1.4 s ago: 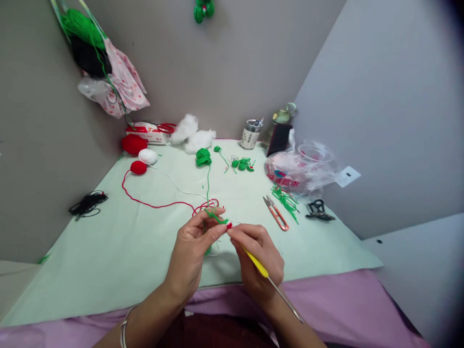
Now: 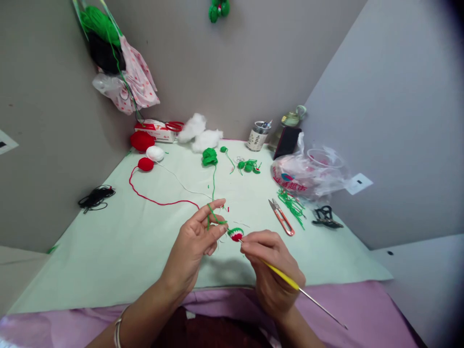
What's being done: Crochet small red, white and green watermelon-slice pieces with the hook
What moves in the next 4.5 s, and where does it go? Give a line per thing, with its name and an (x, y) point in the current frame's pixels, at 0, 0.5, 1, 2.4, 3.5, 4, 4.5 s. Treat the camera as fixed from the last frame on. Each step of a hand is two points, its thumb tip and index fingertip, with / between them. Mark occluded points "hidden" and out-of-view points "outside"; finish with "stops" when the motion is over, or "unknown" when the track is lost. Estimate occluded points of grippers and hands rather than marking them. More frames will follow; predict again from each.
yellow-handled crochet hook: (283, 276) (282, 262) (284, 260) (292, 239) (286, 229) (284, 242) (311, 226)
red, white and green crochet piece: (236, 235) (236, 238) (237, 241) (243, 243) (237, 248) (241, 244) (222, 235)
left hand: (234, 221)/(226, 199) (233, 229)/(218, 195) (234, 237)/(214, 192) (245, 244)/(239, 215) (246, 249)/(238, 252) (254, 243)/(238, 238) (261, 263)/(239, 265)
right hand: (251, 247)/(240, 247) (249, 244)/(242, 242) (252, 248)/(243, 244) (277, 234)/(264, 237) (276, 225)/(269, 234) (261, 234)/(254, 235) (282, 217)/(274, 213)

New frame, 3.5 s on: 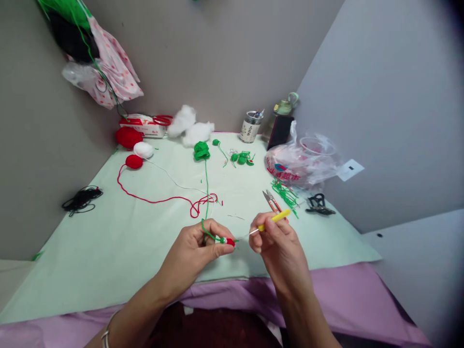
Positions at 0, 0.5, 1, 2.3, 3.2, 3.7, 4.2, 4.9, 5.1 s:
yellow-handled crochet hook: (276, 219) (274, 233) (301, 215) (247, 248) (278, 250) (269, 253) (272, 249) stops
red, white and green crochet piece: (228, 242) (231, 238) (212, 230) (223, 228) (214, 238) (214, 243) stops
left hand: (236, 243)/(229, 246) (243, 236)/(228, 232) (251, 256)/(229, 259) (183, 220)/(186, 212) (216, 229)/(214, 234) (215, 231)/(216, 241) (218, 233)/(220, 243) stops
right hand: (266, 216)/(259, 225) (251, 226)/(243, 228) (272, 207)/(264, 204) (233, 229)/(232, 230) (245, 238)/(234, 239) (235, 241)/(225, 242) (238, 239)/(228, 241) stops

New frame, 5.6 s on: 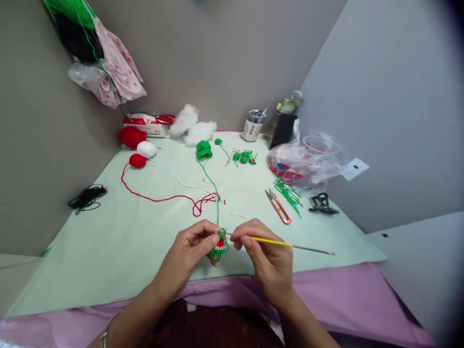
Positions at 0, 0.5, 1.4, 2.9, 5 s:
yellow-handled crochet hook: (273, 242) (274, 234) (290, 230) (313, 229) (154, 242)
red, white and green crochet piece: (220, 245) (227, 244) (257, 217) (278, 213) (144, 207)
orange thread snips: (278, 207) (278, 207) (278, 207) (278, 207) (221, 184)
left hand: (223, 234)/(225, 242) (232, 237)/(225, 244) (205, 205)/(203, 202) (219, 208)/(219, 198) (150, 199)/(145, 204)
right hand: (241, 236)/(232, 241) (242, 224)/(234, 227) (261, 214)/(265, 213) (282, 211)/(285, 211) (209, 203)/(212, 176)

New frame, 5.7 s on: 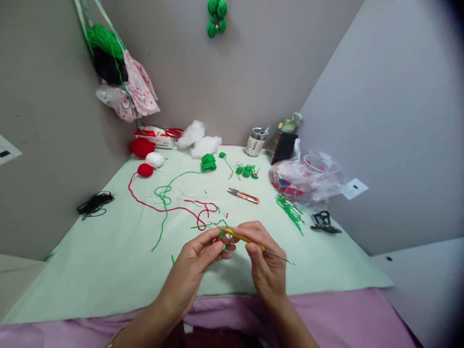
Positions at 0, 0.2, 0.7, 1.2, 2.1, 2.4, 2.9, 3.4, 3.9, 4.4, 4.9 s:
yellow-handled crochet hook: (245, 239) (249, 242) (271, 246) (247, 245) (252, 227) (283, 238) (287, 248) (284, 250) (274, 263) (266, 263) (261, 262)
red, white and green crochet piece: (224, 243) (220, 242) (218, 247) (221, 251) (220, 249) (220, 250) (223, 253) (224, 253) (229, 257) (230, 252) (235, 246)
left hand: (228, 239)/(232, 231) (228, 243)/(226, 233) (228, 248)/(218, 246) (229, 251)/(220, 246) (225, 246)/(223, 249) (225, 248)/(225, 250) (227, 249)/(227, 253) (227, 248)/(227, 252) (236, 253)/(232, 256) (238, 248)/(229, 250) (236, 245)/(229, 239)
right hand: (247, 242)/(229, 231) (252, 243)/(235, 233) (263, 239)/(248, 236) (225, 249)/(228, 250) (243, 232)/(232, 245) (280, 230)/(257, 240) (265, 244)/(257, 248) (259, 244)/(250, 250) (246, 249)/(236, 249) (240, 249)/(232, 249) (236, 246)/(239, 246)

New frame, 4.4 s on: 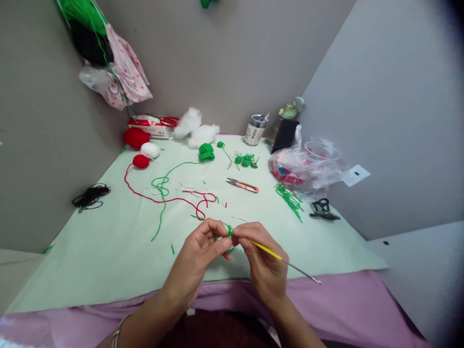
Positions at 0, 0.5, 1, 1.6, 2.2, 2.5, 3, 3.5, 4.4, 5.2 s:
yellow-handled crochet hook: (265, 249) (260, 249) (257, 252) (255, 250) (256, 249) (266, 244) (266, 244) (279, 233) (269, 241) (261, 243)
red, white and green crochet piece: (228, 240) (233, 233) (235, 228) (237, 226) (235, 227) (245, 223) (243, 224) (245, 224) (235, 226) (233, 231)
left hand: (236, 236)/(228, 238) (235, 232)/(228, 227) (234, 230)/(230, 233) (234, 222)/(231, 230) (231, 216)/(227, 216) (225, 212)/(225, 212) (201, 243)/(213, 238) (199, 229)/(202, 229) (232, 229)/(230, 230) (231, 226)/(229, 233)
right hand: (239, 237)/(231, 236) (235, 234)/(237, 234) (237, 235)/(237, 233) (242, 230)/(238, 231) (243, 229)/(238, 233) (251, 226)/(247, 231) (249, 227)/(247, 231) (251, 221)/(258, 222) (238, 229)/(237, 225) (236, 229)/(234, 230)

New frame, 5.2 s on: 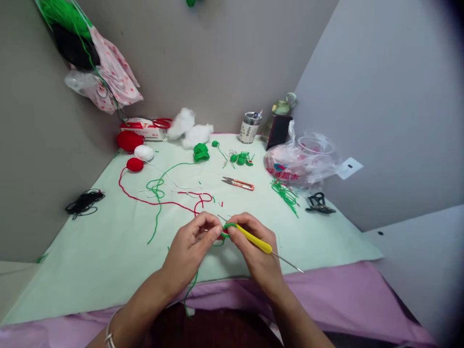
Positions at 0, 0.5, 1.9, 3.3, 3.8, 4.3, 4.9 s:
yellow-handled crochet hook: (254, 240) (246, 249) (257, 244) (267, 244) (266, 240) (281, 225) (269, 221)
red, white and green crochet piece: (226, 230) (222, 231) (228, 231) (231, 235) (228, 234) (229, 239) (232, 243)
left hand: (223, 225)/(222, 231) (221, 229)/(220, 230) (230, 229)/(217, 227) (234, 232)/(229, 209) (231, 232)/(229, 217) (232, 235)/(232, 215) (235, 239)/(237, 220)
right hand: (228, 227)/(227, 229) (226, 233)/(223, 231) (230, 233)/(233, 230) (238, 234)/(234, 233) (239, 229)/(234, 227) (259, 218)/(247, 224) (251, 221)/(242, 232)

